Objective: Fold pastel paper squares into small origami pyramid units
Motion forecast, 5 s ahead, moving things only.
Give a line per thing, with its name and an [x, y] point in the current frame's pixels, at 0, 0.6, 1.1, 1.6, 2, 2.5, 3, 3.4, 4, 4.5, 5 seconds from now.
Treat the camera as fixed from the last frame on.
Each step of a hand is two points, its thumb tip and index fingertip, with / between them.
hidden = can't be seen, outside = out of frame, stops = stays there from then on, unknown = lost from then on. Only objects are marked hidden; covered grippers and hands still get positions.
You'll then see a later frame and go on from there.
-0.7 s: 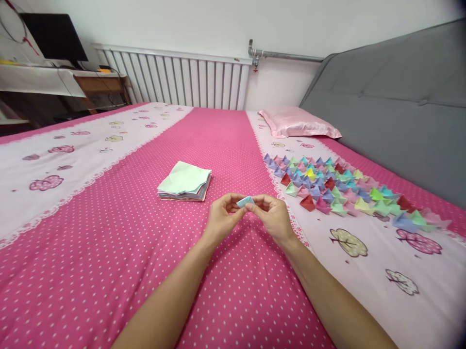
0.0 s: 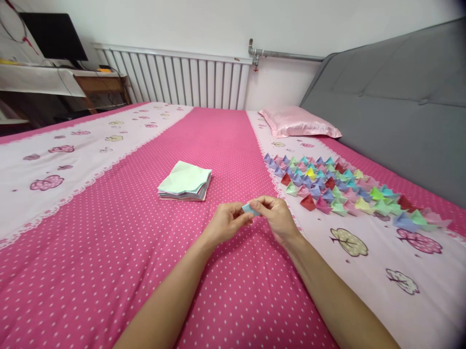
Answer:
left hand: [254, 215]/[251, 223] [251, 212]/[250, 213] [238, 214]/[242, 205] [240, 212]/[245, 211] [241, 212]/[243, 212] [237, 212]/[241, 213] [238, 214]/[241, 214] [237, 212]/[239, 213] [229, 209]/[232, 210] [241, 209]/[238, 210] [234, 208]/[238, 212]
right hand: [250, 201]/[251, 206] [249, 203]/[246, 199] [247, 211]/[243, 209] [246, 210]/[243, 209] [246, 211]/[243, 212] [246, 212]/[243, 213] [245, 212]/[242, 213] [246, 211]/[244, 213] [254, 212]/[252, 211] [252, 214]/[246, 215] [249, 216]/[243, 216]

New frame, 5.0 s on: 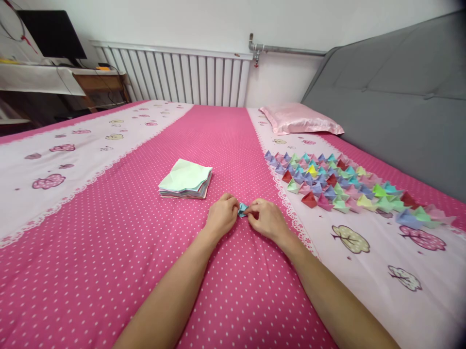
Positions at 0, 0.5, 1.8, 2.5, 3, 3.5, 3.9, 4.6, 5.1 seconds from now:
left hand: [234, 206]/[239, 210] [239, 214]/[242, 212] [240, 217]/[247, 218] [249, 199]/[249, 188] [240, 195]/[247, 189] [242, 200]/[246, 195] [242, 200]/[246, 196] [240, 195]/[251, 194] [243, 196]/[248, 187]
right hand: [250, 214]/[243, 214] [248, 216]/[240, 215] [248, 216]/[247, 217] [242, 205]/[246, 212] [239, 211]/[236, 207] [241, 207]/[244, 200] [242, 208]/[241, 196] [244, 207]/[244, 204] [245, 208]/[250, 202]

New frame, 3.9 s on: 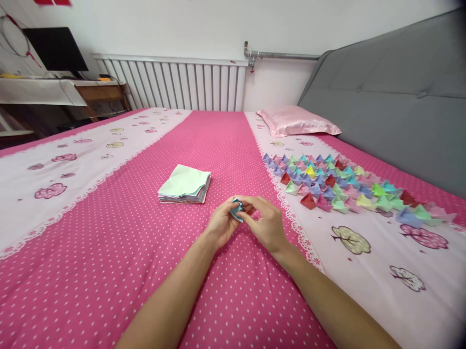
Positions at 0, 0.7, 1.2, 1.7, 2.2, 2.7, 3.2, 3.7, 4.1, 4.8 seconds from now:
light blue origami unit: [237, 209] [241, 207] [246, 205] [244, 206] [228, 205] [230, 207] [256, 184] [395, 205] [384, 211] [384, 211]
left hand: [241, 204]/[244, 199] [239, 199]/[249, 197] [242, 200]/[246, 190] [241, 200]/[249, 191] [224, 192]/[239, 191] [222, 192]/[240, 192] [225, 187]/[237, 193] [230, 190]/[239, 199] [231, 191]/[239, 199] [214, 290]/[207, 259]
right hand: [241, 211]/[239, 200] [243, 211]/[243, 208] [244, 211]/[249, 206] [243, 211]/[250, 206] [237, 218]/[240, 203] [234, 218]/[231, 214] [263, 195]/[260, 194] [413, 214]/[402, 211] [413, 214]/[398, 207] [405, 294]/[423, 283]

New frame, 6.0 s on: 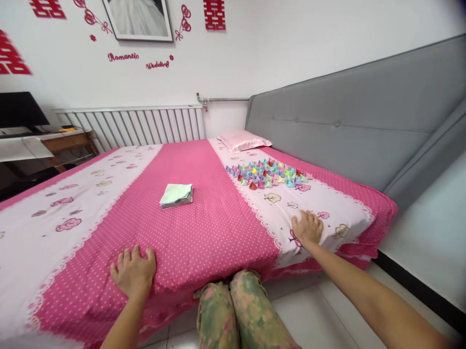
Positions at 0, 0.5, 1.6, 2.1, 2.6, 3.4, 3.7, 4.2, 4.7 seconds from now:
pale green paper square: [176, 193] [176, 193] [176, 193] [177, 194] [198, 219] [213, 231] stops
left hand: [149, 249]/[137, 246] [148, 250]/[137, 247] [177, 207]/[174, 200] [188, 203]/[186, 200] [215, 230]/[215, 219] [227, 227]/[212, 219] [232, 222]/[218, 213] [231, 226]/[221, 215] [233, 231]/[224, 219]

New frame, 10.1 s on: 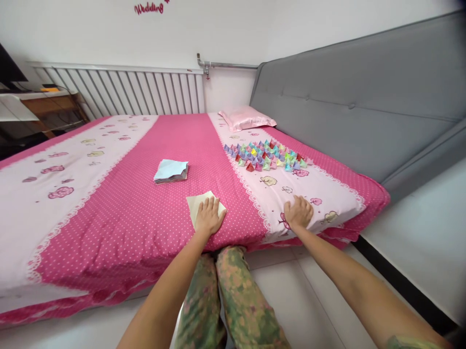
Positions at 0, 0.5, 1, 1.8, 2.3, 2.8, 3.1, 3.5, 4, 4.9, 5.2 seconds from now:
pale green paper square: [205, 208] [207, 209] [205, 210] [216, 165] [220, 168] [217, 167] [220, 170] [220, 167] [222, 159] [214, 161] [213, 161]
left hand: [225, 211]/[217, 199] [225, 211]/[218, 199] [183, 190]/[186, 186] [184, 153]/[194, 157] [209, 161]/[218, 165] [211, 167]/[214, 167] [214, 169]/[218, 169] [215, 170]/[219, 169] [215, 164]/[218, 164] [204, 162]/[207, 163] [205, 161]/[209, 161]
right hand: [289, 202]/[295, 196] [289, 203]/[295, 196] [279, 194]/[283, 188] [223, 162]/[222, 159] [227, 164]/[228, 162] [230, 168]/[226, 165] [228, 174]/[226, 170] [227, 171]/[226, 169] [227, 165]/[228, 166] [223, 167]/[223, 165] [221, 170]/[221, 168]

